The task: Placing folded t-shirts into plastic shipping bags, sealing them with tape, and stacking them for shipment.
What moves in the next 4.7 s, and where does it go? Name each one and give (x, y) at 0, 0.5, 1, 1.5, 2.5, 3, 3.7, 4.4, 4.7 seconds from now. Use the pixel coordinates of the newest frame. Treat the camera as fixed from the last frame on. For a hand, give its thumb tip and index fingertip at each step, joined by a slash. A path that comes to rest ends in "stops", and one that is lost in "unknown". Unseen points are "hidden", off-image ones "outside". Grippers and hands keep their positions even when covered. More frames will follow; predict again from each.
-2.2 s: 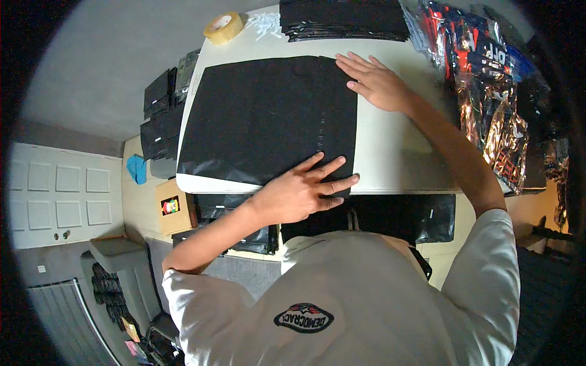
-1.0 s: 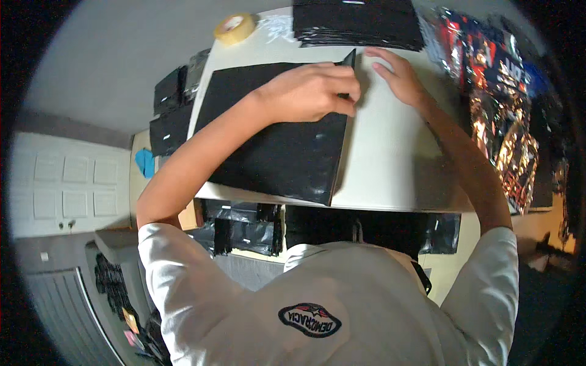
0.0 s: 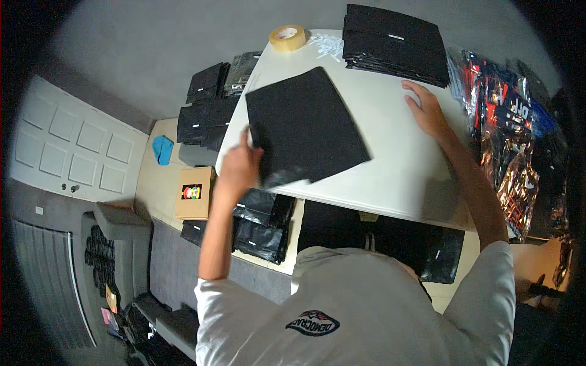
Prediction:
black plastic shipping bag: (304, 128) (324, 128) (329, 134) stops
left hand: (257, 151)/(248, 125) (240, 138)/(239, 128) (263, 158)/(258, 147) (261, 177)/(253, 177) (314, 110)/(307, 90) (269, 150)/(272, 141) (336, 97)/(332, 89) (304, 121)/(274, 97) (295, 147)/(283, 115)
right hand: (406, 98)/(404, 84) (393, 142)/(391, 123) (387, 153)/(385, 139) (375, 154)/(366, 137) (364, 102)/(366, 89) (399, 148)/(397, 143) (340, 105)/(336, 95) (361, 126)/(373, 87) unknown

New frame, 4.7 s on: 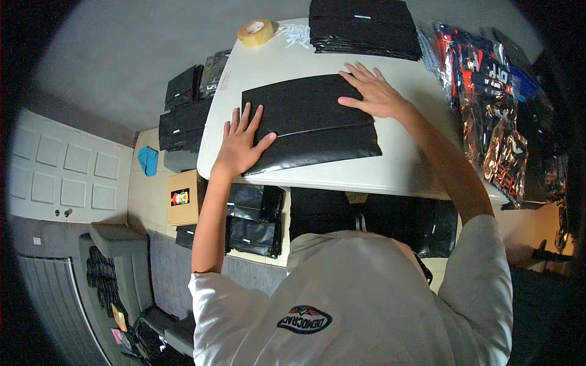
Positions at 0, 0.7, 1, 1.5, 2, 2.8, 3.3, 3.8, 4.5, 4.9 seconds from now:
piece of clear tape: hidden hidden (394, 204) (403, 201) (415, 199) (302, 123) stops
left hand: (274, 136)/(259, 107) (374, 197)/(377, 192) (376, 191)/(376, 192) (392, 208)/(388, 204) (360, 168)/(381, 183) (294, 120)/(294, 116) (294, 125)/(293, 121) (298, 129)/(294, 124) (305, 121)/(293, 117) (310, 120)/(291, 118)

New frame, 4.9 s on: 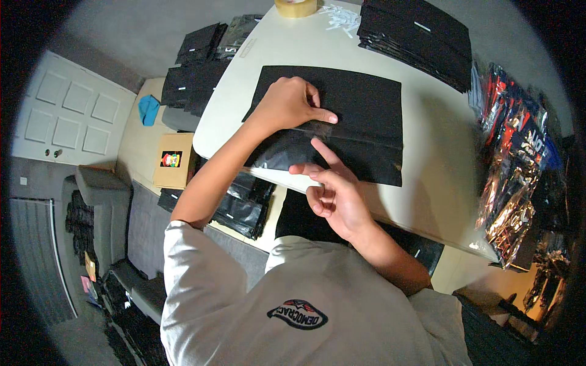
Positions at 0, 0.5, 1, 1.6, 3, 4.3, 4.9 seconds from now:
small white paper label: hidden hidden hidden hidden (312, 70) (316, 156) (316, 155)
left hand: (333, 122)/(312, 112) (336, 38)/(329, 35) (330, 24)/(330, 23) (331, 26)/(329, 24) (298, 68)/(304, 61) (303, 120)/(303, 111) (302, 138)/(304, 128)
right hand: (315, 172)/(315, 143) (310, 179)/(310, 144) (306, 177)/(309, 146) (303, 178)/(307, 145) (310, 174)/(309, 140) (338, 165)/(319, 155) (335, 140)/(342, 129)

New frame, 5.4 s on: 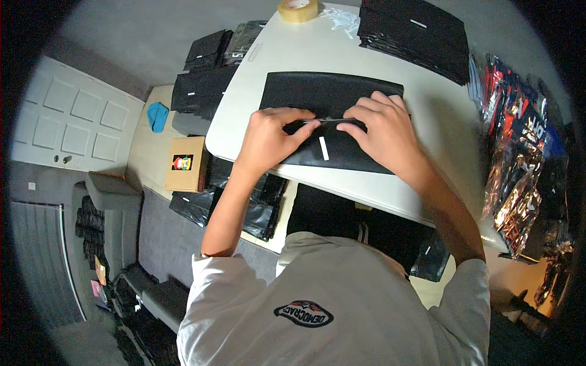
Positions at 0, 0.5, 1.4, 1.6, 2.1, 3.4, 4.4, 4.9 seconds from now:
piece of clear tape: (330, 121) (329, 122) (326, 123) (326, 120) (325, 119) (328, 132) (329, 130) (332, 135)
small white paper label: (324, 148) (324, 148) (324, 148) (324, 148) (324, 148) (324, 148) (319, 159) (328, 181)
left hand: (317, 127)/(310, 118) (308, 127)/(308, 117) (284, 106)/(301, 93) (306, 128)/(306, 111) (307, 122)/(302, 115) (309, 138)/(319, 130) (312, 133)/(329, 123) (316, 135)/(328, 130)
right hand: (343, 128)/(350, 121) (349, 126)/(354, 122) (360, 125)/(359, 120) (354, 124)/(356, 114) (353, 123)/(356, 121) (384, 149)/(374, 126) (338, 168)/(337, 163) (352, 169)/(352, 164)

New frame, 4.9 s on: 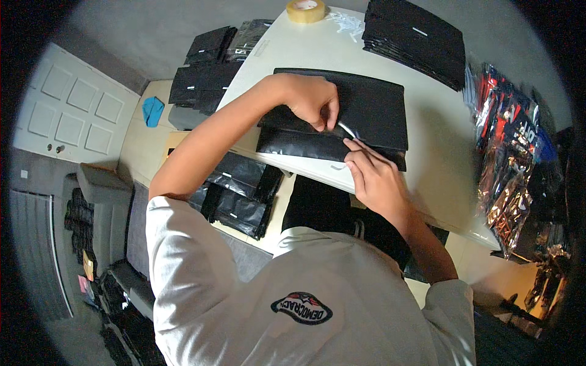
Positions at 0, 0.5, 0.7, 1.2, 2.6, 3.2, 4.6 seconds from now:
small white paper label: (338, 167) (338, 167) (338, 167) (336, 173) (336, 144) stops
left hand: (318, 131)/(329, 126) (315, 136)/(324, 132) (317, 136)/(325, 134) (330, 137)/(326, 131) stops
right hand: (353, 164)/(352, 158) (347, 173)/(343, 160) (346, 175)/(341, 160) (347, 170)/(342, 159) (345, 145)/(348, 146) (338, 154)/(346, 146) (354, 153)/(353, 140)

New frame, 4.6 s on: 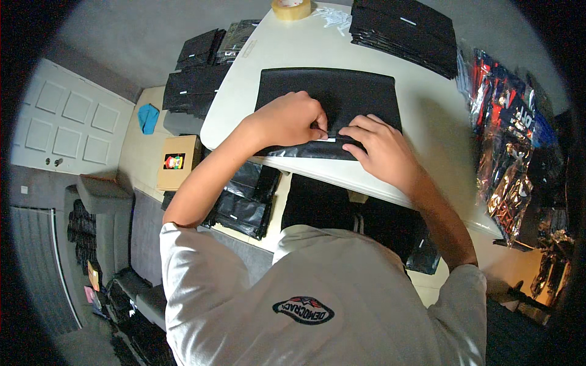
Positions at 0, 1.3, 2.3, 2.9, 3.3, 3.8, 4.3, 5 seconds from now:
left hand: (320, 135)/(320, 132) (321, 136)/(323, 131) (302, 139)/(312, 131) (300, 136)/(315, 134) (298, 136)/(316, 134) (292, 146)/(309, 141) (279, 154)/(306, 147) (242, 161)/(277, 157)
right hand: (347, 148)/(346, 135) (349, 140)/(343, 132) (346, 145)/(338, 135) (343, 159)/(331, 132) (339, 161)/(330, 136) (345, 163)/(342, 141) (350, 159)/(348, 136) (389, 166)/(392, 138)

